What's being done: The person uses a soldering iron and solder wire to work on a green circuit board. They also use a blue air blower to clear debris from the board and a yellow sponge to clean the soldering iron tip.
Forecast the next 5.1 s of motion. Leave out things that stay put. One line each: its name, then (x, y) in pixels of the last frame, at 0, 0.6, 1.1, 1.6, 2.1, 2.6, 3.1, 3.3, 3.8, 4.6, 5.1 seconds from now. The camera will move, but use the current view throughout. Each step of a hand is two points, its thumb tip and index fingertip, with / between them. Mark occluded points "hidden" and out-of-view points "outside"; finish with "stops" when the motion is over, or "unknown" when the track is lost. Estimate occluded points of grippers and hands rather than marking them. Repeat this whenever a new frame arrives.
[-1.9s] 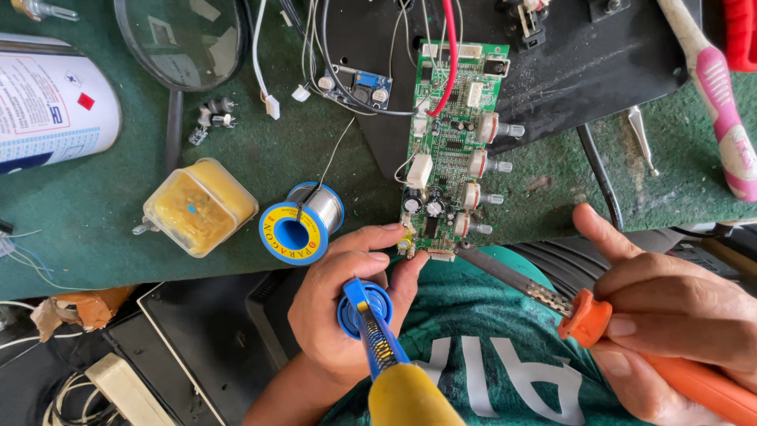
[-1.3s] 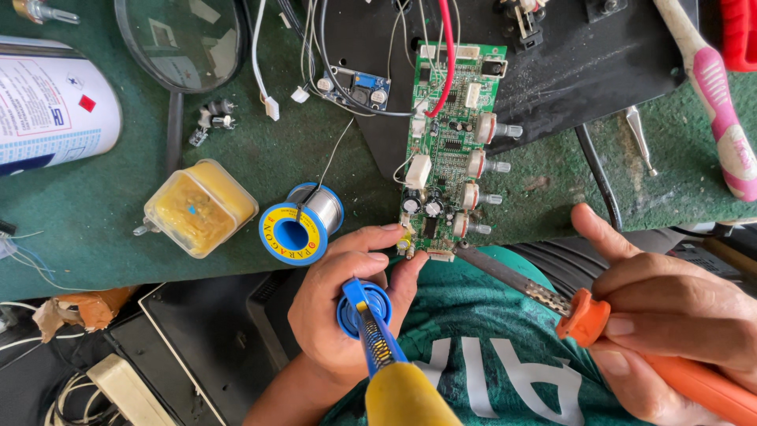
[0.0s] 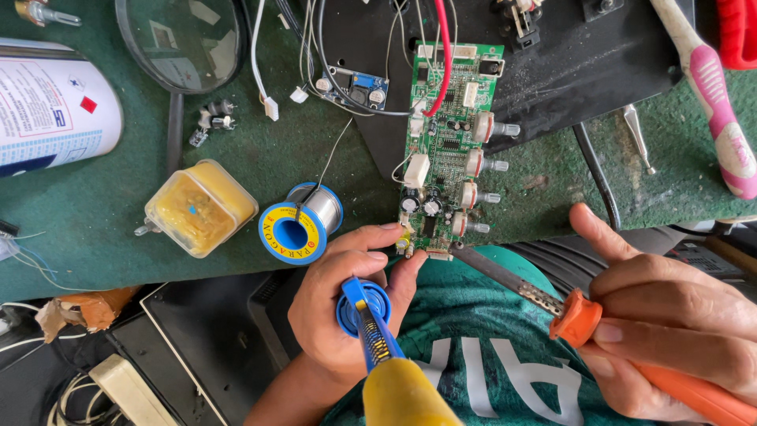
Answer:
orange soldering iron: (578, 319) (586, 321) (580, 319) (581, 319) (590, 321) (594, 323) (736, 371) (717, 370) (680, 363) (643, 355) (631, 351)
blue and yellow desoldering pump: (364, 314) (365, 313) (365, 313) (365, 314) (363, 315) (364, 317) (384, 326) (374, 318) (399, 300) (370, 297) (372, 299)
green circuit board with knobs: (451, 151) (450, 151) (449, 152) (451, 151) (449, 152) (449, 153) (452, 165) (452, 164) (455, 156) (431, 183) (425, 183)
left hand: (419, 261)/(378, 266) (420, 260)/(378, 264) (420, 259)/(378, 265) (421, 261)/(379, 265) (420, 261)/(375, 266) (420, 265)/(373, 267) (455, 286)/(402, 283) (438, 290)/(395, 272) (463, 270)/(423, 246) (449, 295)/(416, 254) (447, 295)/(411, 253)
right hand: (592, 359)/(597, 334) (590, 349)/(606, 343) (585, 349)/(600, 339) (588, 348)/(603, 339) (602, 346)/(611, 338) (615, 357)/(621, 340) outside/(718, 365) outside/(755, 387) (731, 421)/(717, 392) (667, 388)/(670, 368) (651, 381)/(644, 366)

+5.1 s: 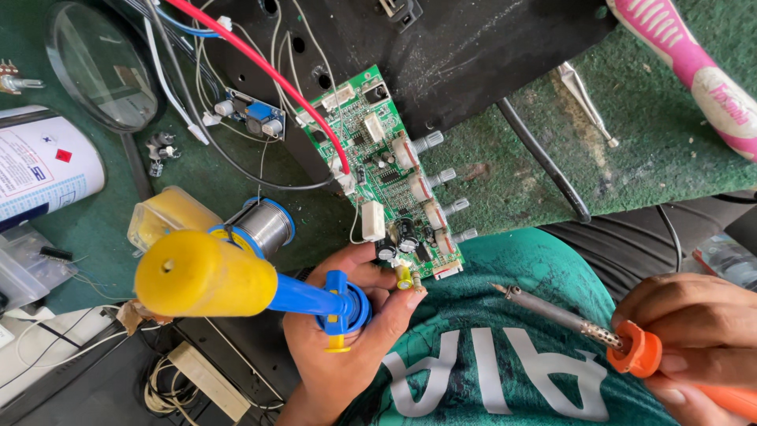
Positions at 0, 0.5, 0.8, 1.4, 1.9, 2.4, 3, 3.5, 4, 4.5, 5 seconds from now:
orange soldering iron: (636, 350) (631, 352) (697, 414) (641, 366) (599, 352) (565, 337) (549, 334) (539, 334) (531, 337) (540, 340) (533, 336)
blue and yellow desoldering pump: (331, 304) (331, 304) (329, 301) (300, 294) (333, 298) (317, 303) (339, 302) stops
green circuit board with knobs: (381, 178) (381, 177) (380, 176) (365, 162) (389, 155) (357, 158) (368, 162) stops
left hand: (414, 294)/(372, 254) (411, 293)/(374, 250) (410, 293)/(373, 246) (369, 278)/(342, 247) (384, 301)/(318, 275) (345, 285)/(337, 253) (387, 274)/(337, 253) (378, 270)/(343, 251) stops
right hand: (658, 387)/(653, 368) (652, 387)/(650, 371) (648, 410)/(691, 409) (646, 410)/(659, 389) (600, 395)/(610, 369) (583, 375)/(586, 356) (564, 374)/(571, 355) (551, 366)/(555, 358) (551, 370)/(552, 363) (556, 369)/(555, 362) (549, 366)/(553, 358)

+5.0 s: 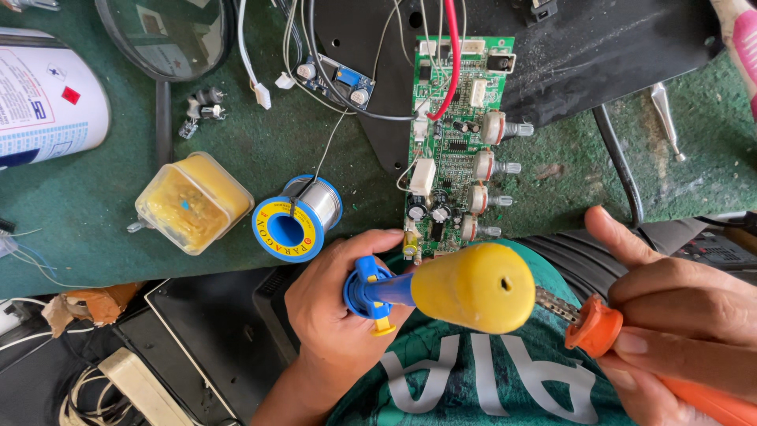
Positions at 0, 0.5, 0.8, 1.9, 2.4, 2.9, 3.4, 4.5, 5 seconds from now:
orange soldering iron: (595, 328) (591, 331) (622, 339) (616, 326) (624, 336) (634, 330) (628, 324) (665, 339) (736, 354)
blue and yellow desoldering pump: (380, 290) (379, 287) (379, 285) (53, 295) (31, 178) (25, 175) stops
green circuit board with knobs: (458, 147) (456, 146) (456, 146) (447, 159) (447, 159) (447, 159) (447, 159) (447, 159) (452, 149)
left hand: (420, 267)/(394, 240) (422, 269)/(396, 242) (425, 271)/(394, 241) (70, 348)/outside (116, 335)/(73, 310) (184, 276)/(134, 267) (189, 267)/(157, 247) (397, 421)/(384, 391) (456, 273)/(464, 272)
right hand: (609, 356)/(622, 346) (602, 371)/(607, 351) (631, 364)/(652, 363) (637, 353)/(646, 344) (643, 362)/(655, 361) (663, 355)/(666, 350) (658, 345)/(665, 341) (703, 372)/(729, 361) outside

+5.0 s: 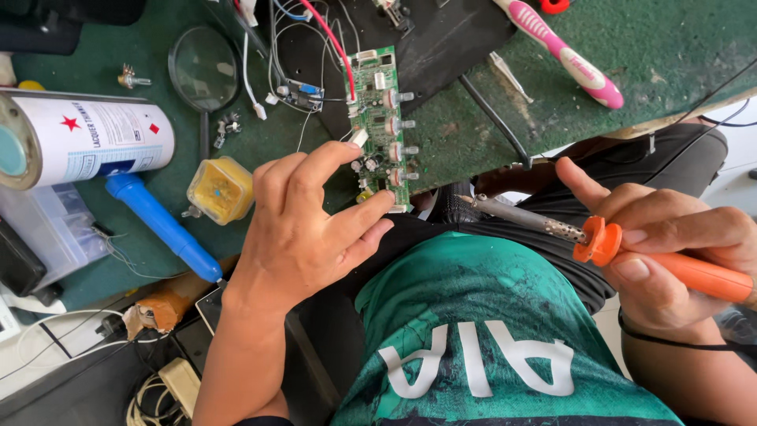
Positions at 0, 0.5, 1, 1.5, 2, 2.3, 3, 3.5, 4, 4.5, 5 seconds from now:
orange soldering iron: (601, 241) (610, 239) (603, 238) (570, 243) (509, 240) (502, 243) stops
left hand: (384, 209)/(382, 202) (372, 191)/(384, 201) (371, 188)/(380, 191) (380, 205)/(351, 187) (375, 198)/(345, 183) (373, 204)/(340, 188) stops
right hand: (626, 262)/(644, 246) (637, 260)/(657, 245) (631, 259)/(643, 245) (599, 266)/(602, 247) (523, 261)/(523, 247) (518, 264)/(515, 244) stops

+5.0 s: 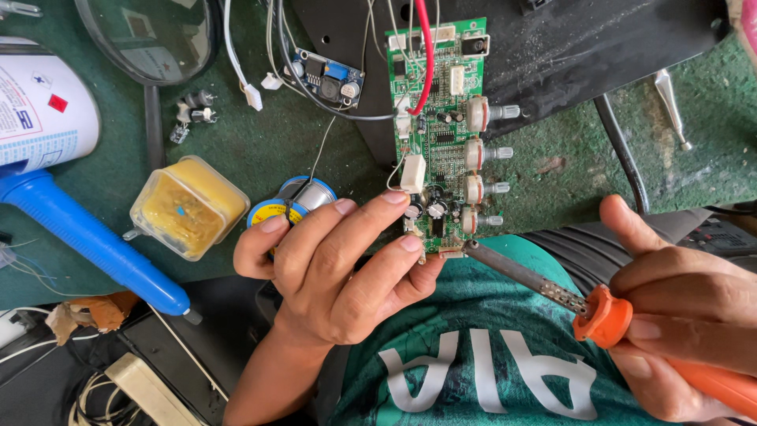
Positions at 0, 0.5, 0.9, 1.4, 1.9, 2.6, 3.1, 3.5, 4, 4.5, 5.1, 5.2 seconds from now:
right hand: (621, 349)/(629, 330) (625, 351)/(633, 327) (627, 348)/(632, 323) (626, 347)/(636, 325) (625, 348)/(639, 326) (640, 346)/(653, 333) (627, 345)/(633, 329) (632, 344)/(638, 324) (631, 342)/(640, 326) (635, 343)/(643, 325) (639, 343)/(640, 318) (628, 336)/(643, 328)

